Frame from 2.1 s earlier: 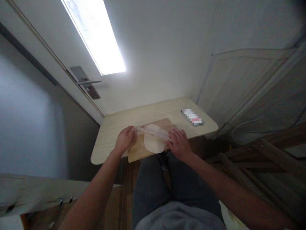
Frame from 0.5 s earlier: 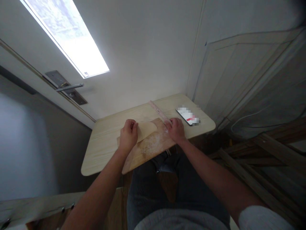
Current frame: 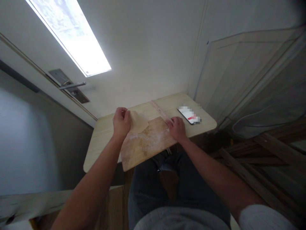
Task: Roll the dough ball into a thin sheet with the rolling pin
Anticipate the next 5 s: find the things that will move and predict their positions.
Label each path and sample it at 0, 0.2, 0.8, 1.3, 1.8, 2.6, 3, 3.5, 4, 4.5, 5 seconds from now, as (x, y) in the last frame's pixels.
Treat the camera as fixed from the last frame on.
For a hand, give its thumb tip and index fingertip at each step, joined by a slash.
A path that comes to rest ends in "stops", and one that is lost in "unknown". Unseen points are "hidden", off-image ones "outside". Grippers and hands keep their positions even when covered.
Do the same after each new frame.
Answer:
wooden rolling pin: (164, 115) (164, 115) (164, 115) (163, 115) (164, 118) (159, 119) (148, 134) (147, 139) (145, 134) (146, 132) (146, 130)
flat sheet of dough: (137, 123) (137, 120) (149, 136) (150, 140) (147, 142) stops
left hand: (129, 112)/(128, 112) (131, 107)/(130, 107) (134, 134)/(134, 134) (138, 140)/(140, 140) (137, 145)/(137, 141) (138, 148)/(138, 145) (130, 145)/(130, 145) (136, 137)/(137, 132) (136, 132)/(137, 126) (136, 127)/(137, 124) (136, 124)/(136, 124)
right hand: (168, 121)/(170, 121) (168, 121)/(170, 121) (168, 121)/(170, 121) (167, 121)/(171, 121) (167, 124)/(171, 124) (163, 126)/(168, 125) (157, 140)/(159, 137) (155, 140)/(157, 133) (151, 130)/(153, 123) (150, 124)/(152, 118) (150, 121)/(152, 116)

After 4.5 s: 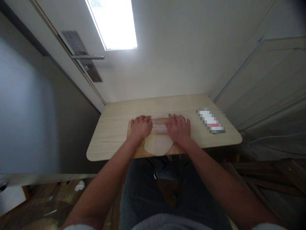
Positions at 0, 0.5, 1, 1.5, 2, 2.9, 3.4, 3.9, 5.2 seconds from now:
wooden rolling pin: (160, 129) (159, 127) (159, 126) (159, 124) (159, 123) (159, 125) (160, 130) (162, 141) (158, 127)
left hand: (151, 122)/(150, 118) (150, 118)/(149, 118) (150, 115)/(149, 117) (149, 112)/(148, 114) (149, 109)/(147, 113) (150, 114)/(148, 116) (153, 124)/(151, 119) (154, 146)/(150, 132) (151, 121)/(150, 116)
right hand: (167, 122)/(169, 115) (166, 119)/(169, 113) (166, 116)/(168, 112) (165, 114)/(168, 110) (165, 111)/(169, 109) (166, 115)/(170, 113) (169, 125)/(171, 119) (172, 147)/(176, 134) (164, 119)/(167, 113)

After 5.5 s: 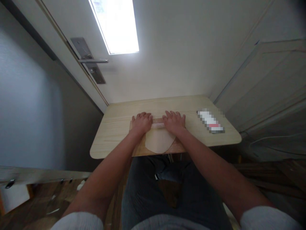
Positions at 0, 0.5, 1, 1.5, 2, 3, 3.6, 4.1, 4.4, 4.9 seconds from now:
wooden rolling pin: (158, 126) (158, 124) (158, 122) (158, 121) (158, 124) (161, 130) (162, 138) (161, 130) (160, 127) (159, 124)
left hand: (151, 118)/(151, 116) (151, 116)/(151, 115) (150, 115)/(150, 114) (150, 112)/(150, 112) (151, 115)/(150, 116) (155, 129)/(153, 123) (155, 143)/(152, 131) (155, 126)/(153, 119) (155, 122)/(153, 116) (154, 118)/(154, 114)
right hand: (164, 116)/(166, 112) (164, 114)/(166, 110) (163, 112)/(165, 109) (163, 110)/(165, 109) (163, 113)/(166, 111) (166, 129)/(170, 122) (170, 147)/(174, 134) (166, 128)/(172, 119) (165, 122)/(170, 115) (164, 116)/(168, 111)

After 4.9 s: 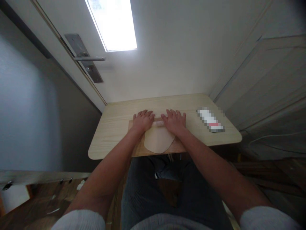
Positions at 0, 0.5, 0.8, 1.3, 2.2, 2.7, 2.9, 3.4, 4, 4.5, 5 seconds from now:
wooden rolling pin: (159, 123) (159, 125) (160, 128) (163, 139) (162, 133) (161, 130) (161, 129) (160, 128) (161, 126) (160, 124) (159, 121)
left hand: (153, 117)/(153, 114) (154, 118)/(152, 115) (155, 124)/(153, 119) (157, 147)/(153, 133) (159, 136)/(154, 124) (161, 134)/(155, 122) (161, 134)/(156, 121) (161, 138)/(158, 121) (159, 126)/(158, 120) (156, 120)/(156, 116) (156, 115)/(156, 114)
right hand: (163, 116)/(167, 110) (163, 118)/(168, 113) (164, 125)/(169, 118) (167, 153)/(173, 139) (166, 138)/(171, 126) (163, 132)/(171, 122) (163, 129)/(170, 120) (162, 125)/(169, 118) (162, 125)/(169, 118) (161, 120)/(167, 115) (161, 114)/(165, 111)

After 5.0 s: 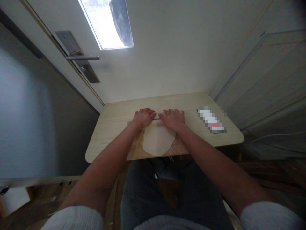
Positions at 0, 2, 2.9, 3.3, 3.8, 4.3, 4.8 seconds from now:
wooden rolling pin: (158, 122) (161, 129) (162, 138) (162, 131) (159, 126) (158, 123) (160, 127)
left hand: (155, 116)/(155, 114) (154, 128)/(153, 123) (155, 143)/(152, 130) (155, 131)/(152, 122) (153, 122)/(152, 117) (152, 118)/(152, 115) (155, 125)/(154, 120)
right hand: (160, 115)/(164, 111) (162, 132)/(171, 122) (167, 149)/(174, 134) (163, 133)/(170, 122) (163, 122)/(165, 115) (160, 116)/(163, 111) (164, 125)/(167, 117)

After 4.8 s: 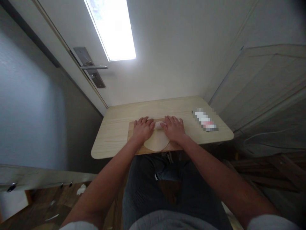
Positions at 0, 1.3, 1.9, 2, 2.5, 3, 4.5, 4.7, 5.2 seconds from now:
wooden rolling pin: (159, 126) (161, 134) (160, 130) (160, 129) (157, 128) (169, 120) (182, 119) stops
left hand: (154, 124)/(153, 120) (157, 138)/(154, 128) (160, 134)/(154, 123) (160, 133)/(155, 123) (153, 133)/(147, 121) (152, 134)/(150, 129) (163, 129)/(167, 128) (160, 131)/(164, 128) (160, 129)/(163, 127)
right hand: (162, 123)/(165, 117) (166, 140)/(170, 129) (162, 132)/(168, 123) (162, 131)/(167, 122) (165, 132)/(165, 129) (174, 128)/(176, 127) (186, 124)/(183, 128) (185, 125)/(183, 128) (185, 126)/(183, 130)

